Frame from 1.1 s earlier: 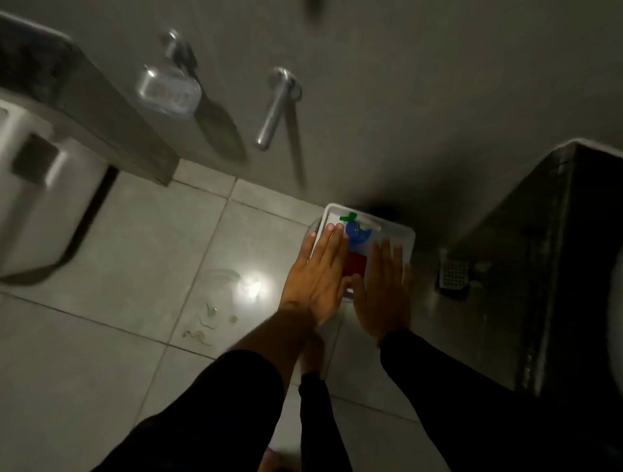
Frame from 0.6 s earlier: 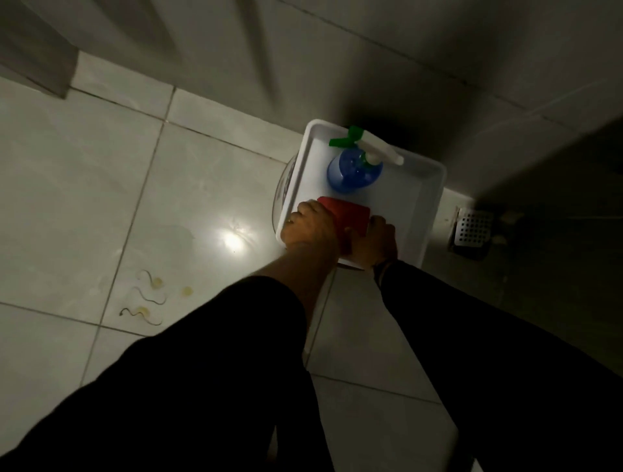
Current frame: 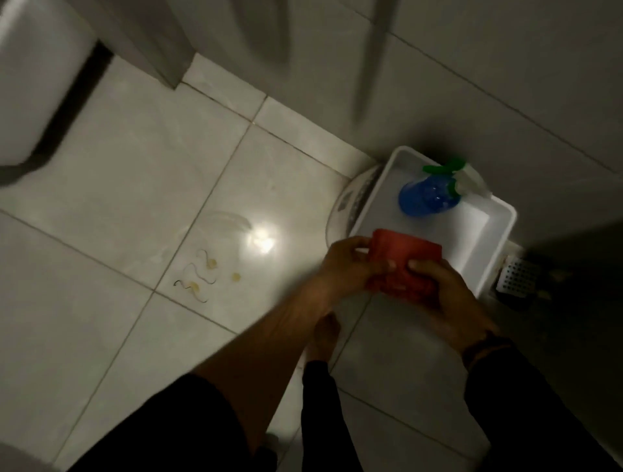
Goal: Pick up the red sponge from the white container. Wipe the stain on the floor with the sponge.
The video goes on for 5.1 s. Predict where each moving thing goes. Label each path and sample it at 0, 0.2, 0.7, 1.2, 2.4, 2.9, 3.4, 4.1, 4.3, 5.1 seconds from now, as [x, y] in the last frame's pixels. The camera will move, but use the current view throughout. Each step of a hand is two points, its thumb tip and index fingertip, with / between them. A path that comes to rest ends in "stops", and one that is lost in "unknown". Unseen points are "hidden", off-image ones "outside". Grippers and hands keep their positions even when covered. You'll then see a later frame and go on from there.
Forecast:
red sponge: [405, 263] [327, 307] [187, 266] [164, 269] [184, 282] [207, 284] [159, 255] [202, 316] [220, 281] [179, 249]
left hand: [388, 271]/[375, 251] [302, 314]/[298, 287] [173, 324]/[153, 319] [176, 319]/[154, 311] stops
right hand: [400, 267]/[394, 252] [306, 297]/[300, 287] [182, 266]/[186, 252] [165, 285]/[154, 261] [195, 298]/[184, 276] [212, 291]/[202, 271] [164, 269]/[159, 245] [207, 322]/[194, 306] [224, 290]/[218, 268] [181, 258]/[179, 234]

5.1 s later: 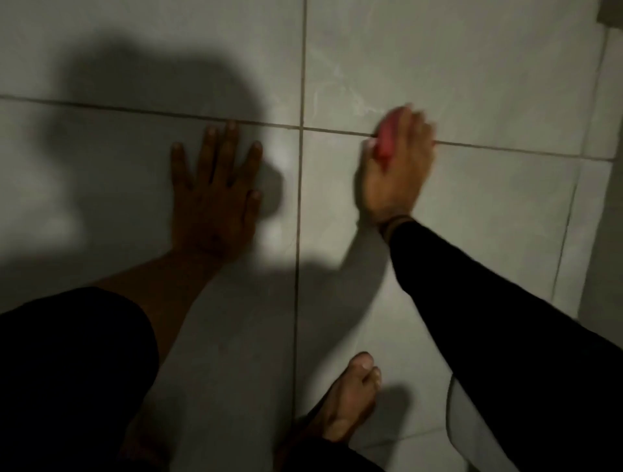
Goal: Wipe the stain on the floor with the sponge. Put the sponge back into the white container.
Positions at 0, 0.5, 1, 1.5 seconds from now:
red sponge: [399, 138] [392, 383] outside outside
left hand: [253, 193]/[249, 143] [366, 328]/[355, 316] outside outside
right hand: [373, 147]/[410, 122] [414, 371]/[400, 340] outside outside

